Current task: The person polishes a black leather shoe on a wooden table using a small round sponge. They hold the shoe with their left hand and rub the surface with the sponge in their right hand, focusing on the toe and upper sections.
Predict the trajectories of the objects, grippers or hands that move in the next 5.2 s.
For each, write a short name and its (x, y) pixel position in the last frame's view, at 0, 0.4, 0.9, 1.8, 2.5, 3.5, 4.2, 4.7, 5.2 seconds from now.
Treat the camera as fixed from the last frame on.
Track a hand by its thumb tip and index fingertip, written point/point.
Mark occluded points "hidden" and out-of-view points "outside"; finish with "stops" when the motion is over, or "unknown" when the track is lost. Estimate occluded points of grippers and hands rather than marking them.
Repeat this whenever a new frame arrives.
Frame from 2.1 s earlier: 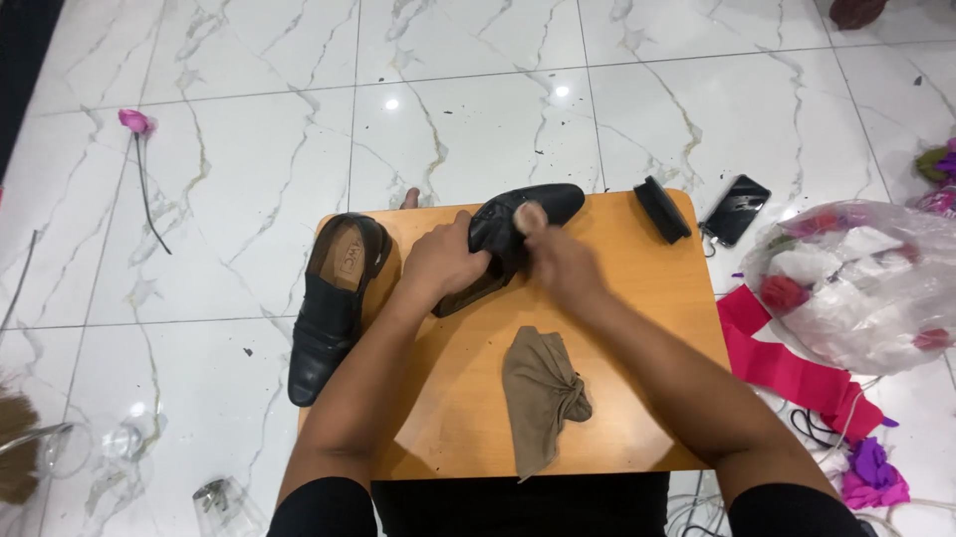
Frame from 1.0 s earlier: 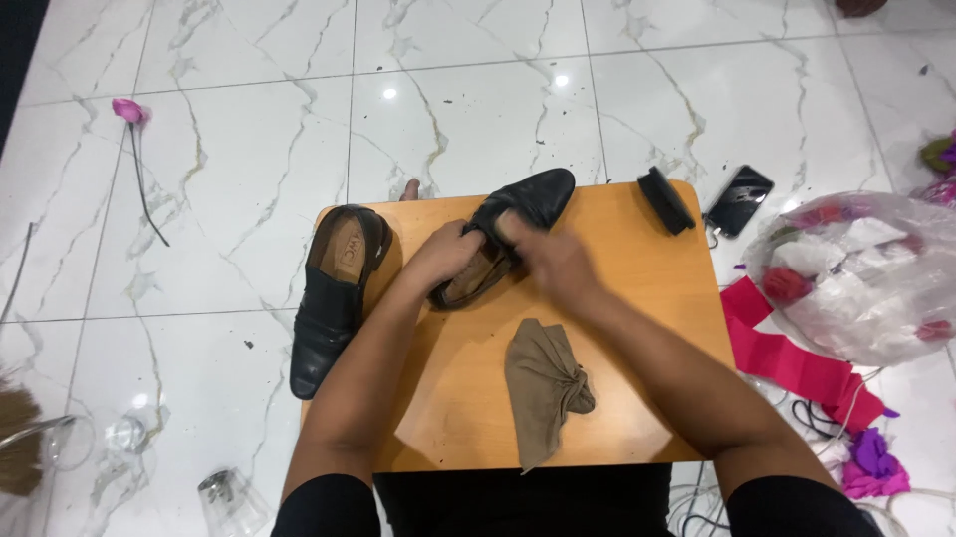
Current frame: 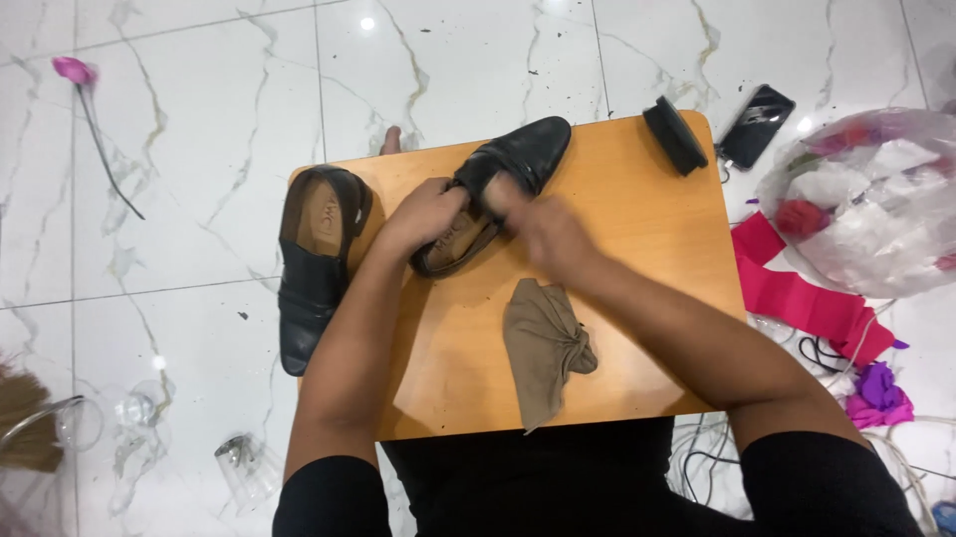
black leather shoe: (493, 189) (497, 191) (497, 194) (495, 193) (486, 192) (485, 202) (504, 208) stops
small round tan polishing sponge: (502, 192) (500, 213) (574, 123) (502, 213) (521, 197) (536, 173) (577, 137) (509, 218) (518, 200)
left hand: (461, 191)/(466, 204) (464, 189)/(470, 202) (470, 198)/(470, 209) (457, 192)/(462, 211) (439, 195)/(398, 141) (459, 206)/(405, 147) (476, 207)/(480, 224) (467, 207)/(475, 227) (474, 206)/(473, 230)
right hand: (524, 222)/(500, 211) (508, 232)/(505, 238) (581, 143)/(573, 109) (502, 228)/(489, 204) (532, 213)/(518, 188) (529, 189)/(516, 168) (584, 153)/(579, 123) (523, 240)/(513, 243) (532, 210)/(498, 200)

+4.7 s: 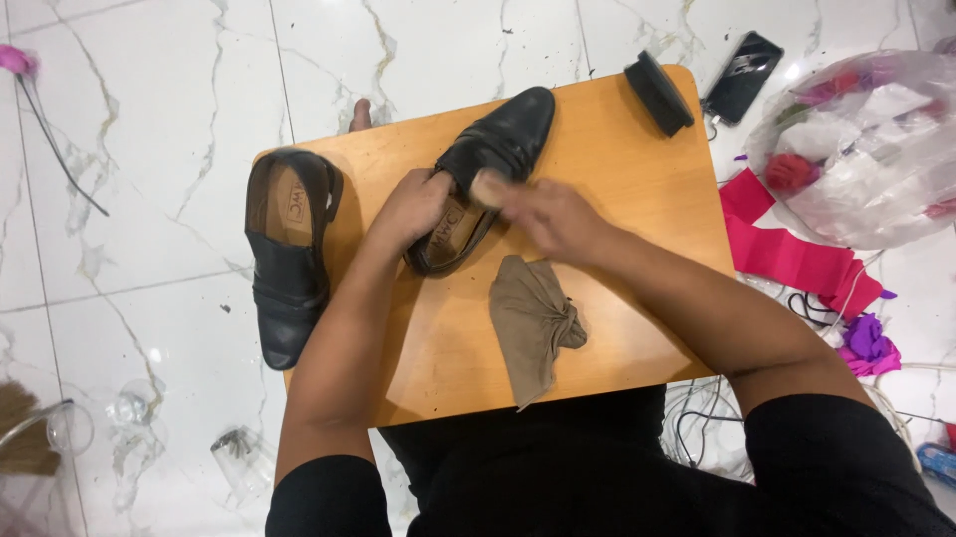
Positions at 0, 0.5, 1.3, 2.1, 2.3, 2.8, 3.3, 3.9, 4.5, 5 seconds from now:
black leather shoe: (481, 173) (485, 171) (485, 170) (483, 170) (480, 173) (483, 170) (477, 172) (471, 175) (463, 166) (462, 167)
small round tan polishing sponge: (488, 188) (498, 165) (515, 135) (513, 136) (504, 156) (511, 145) (518, 121) (511, 130) (485, 147) (489, 130)
left hand: (444, 175)/(455, 196) (451, 174)/(453, 199) (483, 188)/(461, 191) (489, 196)/(452, 191) (493, 192)/(452, 188) (469, 176)/(449, 189) (470, 187)/(449, 194) (473, 180)/(444, 188) (468, 175)/(435, 175) (466, 166)/(430, 165)
right hand: (505, 212)/(494, 215) (514, 176)/(476, 167) (529, 149)/(497, 127) (527, 150)/(498, 126) (513, 178)/(501, 138) (522, 159)/(493, 129) (526, 136)/(514, 109) (522, 149)/(498, 122) (510, 170)/(485, 137) (511, 152)/(485, 112)

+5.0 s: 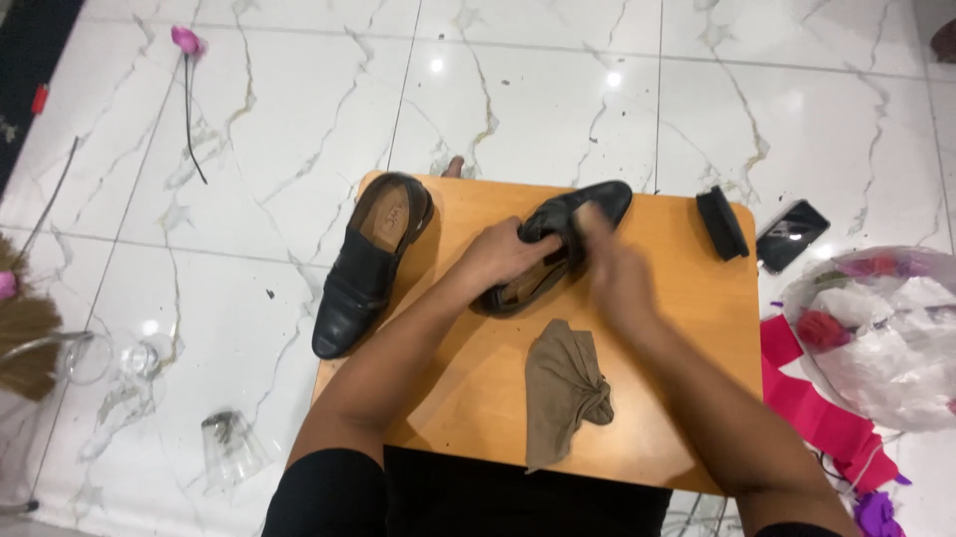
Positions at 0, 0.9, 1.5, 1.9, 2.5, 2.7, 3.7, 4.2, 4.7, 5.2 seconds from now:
small round tan polishing sponge: (589, 219) (610, 205) (592, 215) (597, 224) (588, 237) (590, 224) (579, 227) (592, 207) (593, 224) (635, 187)
left hand: (563, 241)/(521, 234) (566, 239)/(522, 230) (563, 240)/(523, 233) (565, 252)/(527, 245) (563, 257)/(528, 251) (569, 253)/(532, 252) (566, 244)/(523, 230) (561, 237)/(521, 229) (555, 241)/(532, 244) (535, 232)/(522, 239)
right hand: (601, 242)/(590, 205) (612, 229)/(601, 191) (590, 208)/(609, 274) (605, 246)/(594, 216) (589, 262)/(585, 228) (589, 254)/(583, 220) (587, 255)/(576, 220) (594, 233)/(578, 187) (600, 239)/(584, 206) (632, 210)/(627, 173)

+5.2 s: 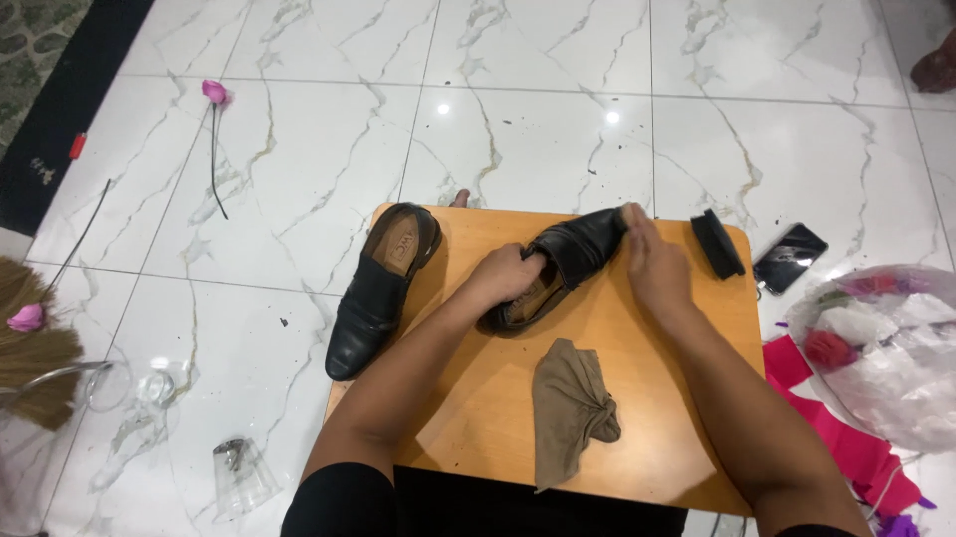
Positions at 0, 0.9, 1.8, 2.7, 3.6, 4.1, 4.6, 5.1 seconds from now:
small round tan polishing sponge: (630, 215) (581, 262) (604, 253) (577, 272) (595, 260) stops
left hand: (538, 259)/(525, 265) (550, 267)/(530, 275) (571, 277)/(533, 277) (568, 283)/(530, 279) (573, 280)/(534, 282) (572, 281)/(533, 279) (565, 267)/(526, 270) (573, 270)/(533, 271)
right hand: (628, 236)/(623, 202) (591, 286)/(583, 257) (610, 275)/(596, 245) (586, 292)/(577, 262) (604, 278)/(588, 251) (604, 275)/(589, 250) (606, 268)/(591, 244) (602, 272)/(585, 258)

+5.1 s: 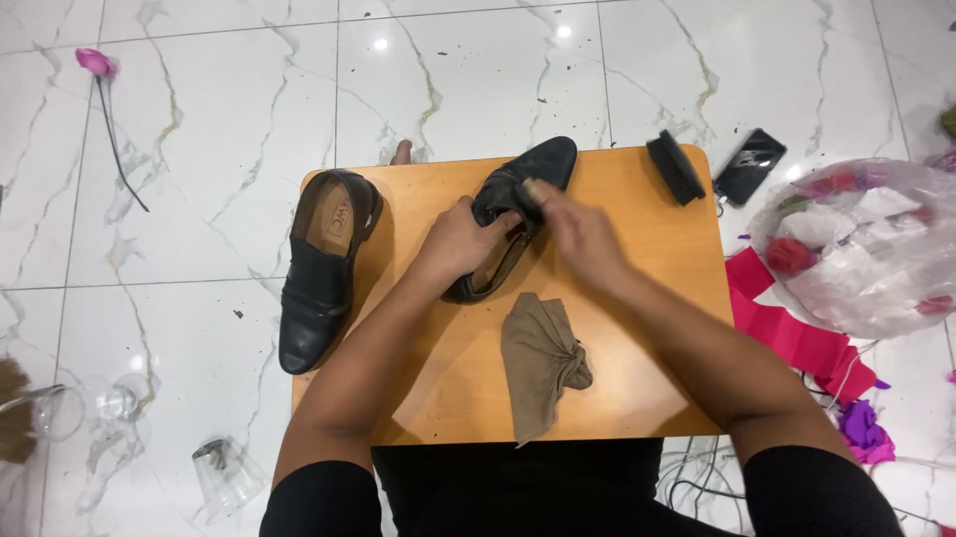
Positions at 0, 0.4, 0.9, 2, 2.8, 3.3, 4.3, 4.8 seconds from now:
right hand: (547, 208)/(528, 196) (535, 215)/(513, 189) (536, 209)/(515, 187) (544, 193)/(529, 169) (529, 210)/(521, 174) (530, 213)/(511, 185) (533, 205)/(509, 179) (539, 191)/(518, 169)

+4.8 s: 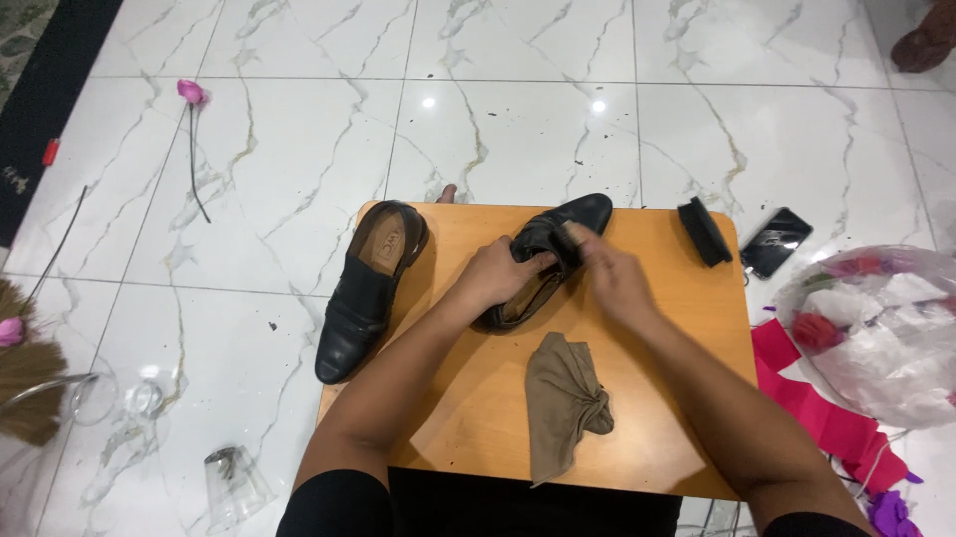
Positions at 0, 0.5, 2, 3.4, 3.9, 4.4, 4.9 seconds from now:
small round tan polishing sponge: (575, 233) (578, 232) (567, 242) (564, 245) (567, 249) (598, 232) (601, 247)
left hand: (558, 256)/(516, 255) (556, 255)/(515, 252) (558, 259)/(518, 251) (552, 260)/(513, 254) (551, 263)/(518, 264) (557, 270)/(521, 273) (542, 306)/(526, 252)
right hand: (586, 247)/(568, 226) (592, 245)/(574, 224) (580, 258)/(562, 237) (575, 267)/(563, 234) (583, 264)/(570, 239) (610, 252)/(595, 225) (602, 268)/(614, 230)

